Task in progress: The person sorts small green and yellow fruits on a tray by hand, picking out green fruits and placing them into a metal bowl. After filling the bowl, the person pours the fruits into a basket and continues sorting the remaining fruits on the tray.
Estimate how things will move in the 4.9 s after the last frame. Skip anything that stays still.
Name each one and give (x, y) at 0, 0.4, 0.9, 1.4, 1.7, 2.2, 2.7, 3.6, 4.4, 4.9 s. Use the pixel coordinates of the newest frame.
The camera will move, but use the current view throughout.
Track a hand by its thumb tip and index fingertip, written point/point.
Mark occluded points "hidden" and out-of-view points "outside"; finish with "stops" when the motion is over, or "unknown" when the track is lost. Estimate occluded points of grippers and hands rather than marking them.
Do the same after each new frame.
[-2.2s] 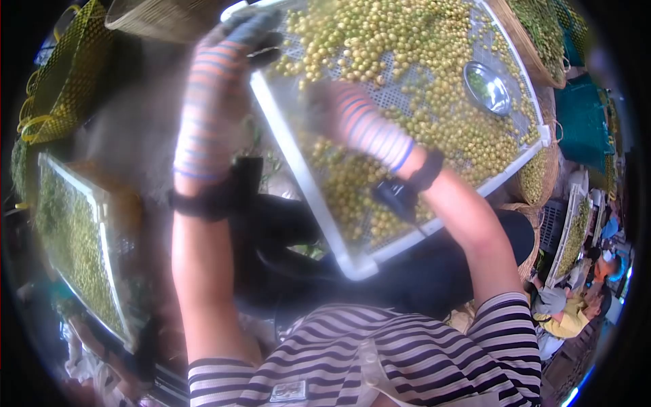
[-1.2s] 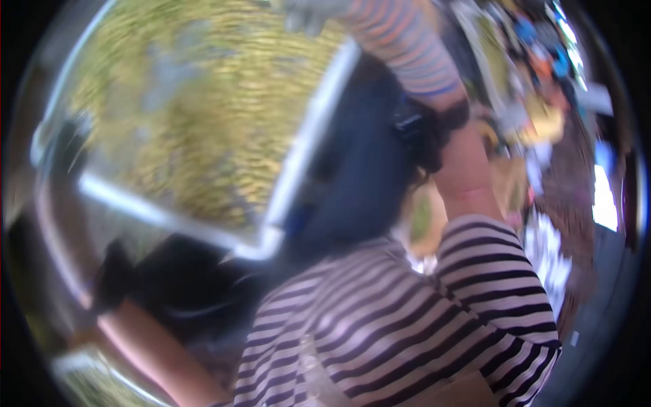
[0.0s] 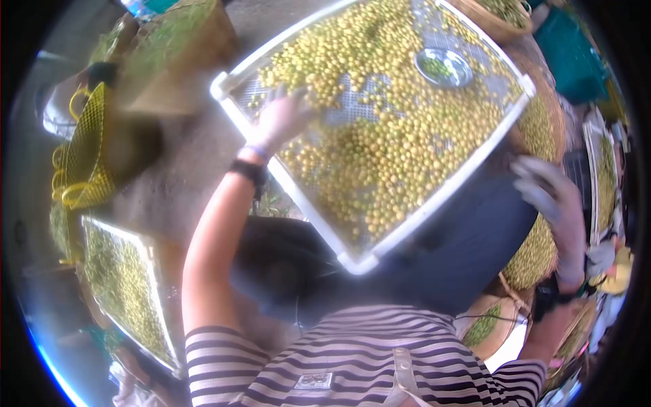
left hand: (318, 114)/(305, 88) (342, 144)/(326, 110) (293, 129)/(294, 133) (271, 111)/(284, 115) (274, 112)/(282, 118) (287, 116)/(288, 118) (219, 87)/(227, 90) (263, 104)/(272, 108) (284, 120)/(292, 114) (298, 105)/(296, 121)
right hand: (529, 188)/(524, 160) (327, 106)/(311, 86) (293, 75)/(291, 69) (294, 90)/(298, 85) (300, 88)/(306, 87) (294, 86)/(300, 85) (266, 99)/(257, 83) (316, 80)/(312, 77) (317, 89)/(317, 88) (306, 100)/(309, 96)

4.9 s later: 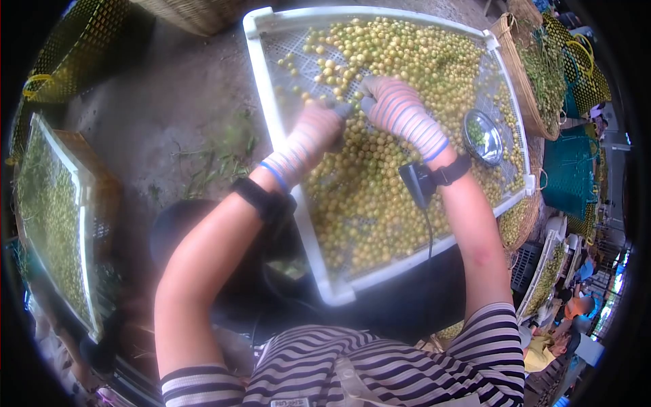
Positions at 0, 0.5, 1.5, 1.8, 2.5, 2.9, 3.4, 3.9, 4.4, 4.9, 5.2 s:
handful of small green fruits: hidden hidden (342, 152) hidden hidden hidden hidden (334, 118) (338, 117) (332, 112) (335, 121)
left hand: (360, 104)/(344, 118) (362, 135)/(350, 134) (333, 119)/(357, 136) (382, 185)/(382, 198) (368, 158)/(370, 166) (371, 149)/(373, 156) (362, 117)/(365, 125) (332, 85)/(342, 97) (338, 94)/(352, 104) (317, 91)/(334, 100) (325, 91)/(338, 101)
right hand: (364, 101)/(366, 96) (333, 66)/(331, 62) (364, 129)/(363, 129) (329, 110)/(330, 100) (371, 114)/(363, 108) (355, 89)/(352, 61) (349, 37)/(342, 28) (345, 92)/(338, 86) (351, 58)/(350, 53) (338, 97)/(333, 95) (319, 72)/(316, 63)

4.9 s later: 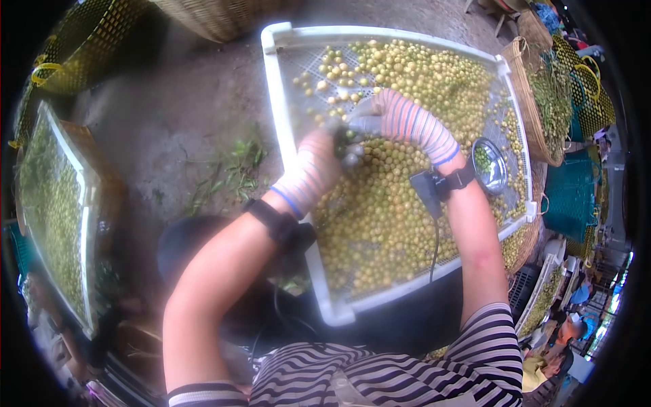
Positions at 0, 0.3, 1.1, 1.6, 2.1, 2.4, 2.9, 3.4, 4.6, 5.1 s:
handful of small green fruits: (346, 138) (348, 148) (351, 158) (355, 161) (360, 165) (362, 162) (357, 164) (357, 152) (357, 174) (362, 171)
left hand: (332, 116)/(348, 126) (340, 117)/(352, 128) (351, 133)/(364, 144) (369, 133)/(368, 149) (378, 146)/(381, 159) (366, 142)/(378, 153) (358, 141)/(370, 153) (349, 130)/(366, 142) (363, 139)/(368, 154) (364, 138)/(373, 155)
right hand: (353, 125)/(347, 121) (336, 98)/(333, 88) (369, 96)/(366, 88) (369, 144)/(372, 129) (389, 121)/(393, 119) (390, 83)/(390, 78) (391, 82)/(388, 80) (372, 135)/(364, 128) (405, 137)/(410, 133) (393, 125)/(390, 129)

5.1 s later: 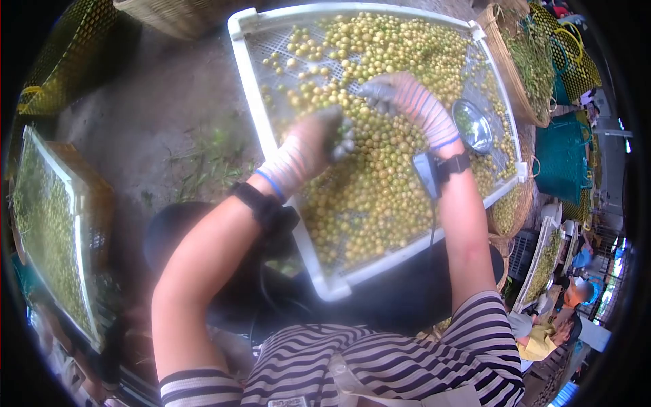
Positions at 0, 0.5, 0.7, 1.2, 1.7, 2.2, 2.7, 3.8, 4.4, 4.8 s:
handful of small green fruits: (337, 137) (315, 97) (315, 90) (298, 85) (312, 133) (314, 152) (329, 159) (333, 151) (350, 221) (339, 224)
left hand: (335, 105)/(346, 121) (314, 67)/(321, 71) (314, 54)/(325, 69) (297, 61)/(307, 63) (323, 103)/(333, 119) (322, 132)/(327, 143) (334, 140)/(336, 151) (350, 131)/(357, 133) (376, 212)/(370, 225) (346, 226)/(361, 228)
right hand: (363, 89)/(362, 95) (368, 170)/(356, 147) (404, 132)/(394, 117) (414, 128)/(406, 120) (357, 147)/(358, 142) (354, 154)/(349, 147) (359, 141)/(355, 124) (420, 275)/(417, 274) (367, 151)/(363, 147) (391, 172)/(375, 161)

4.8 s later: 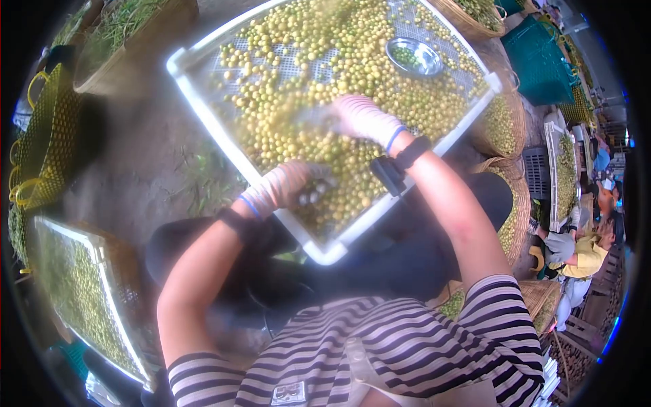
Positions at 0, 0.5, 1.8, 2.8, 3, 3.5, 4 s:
handful of small green fruits: (310, 188) (316, 191) (304, 158) (311, 167) (312, 161) (307, 149) (321, 149)
left hand: (317, 188)/(333, 185) (329, 167)/(337, 178) (299, 127)/(313, 137) (311, 144)/(321, 144) (312, 138)/(321, 141) (309, 123)/(316, 130) (316, 124)/(331, 134)
right hand: (341, 125)/(324, 122) (304, 128)/(308, 122) (335, 129)/(333, 121) (332, 138)/(336, 125) (375, 118)/(373, 103) (365, 126)/(360, 117) (363, 109)/(351, 113)

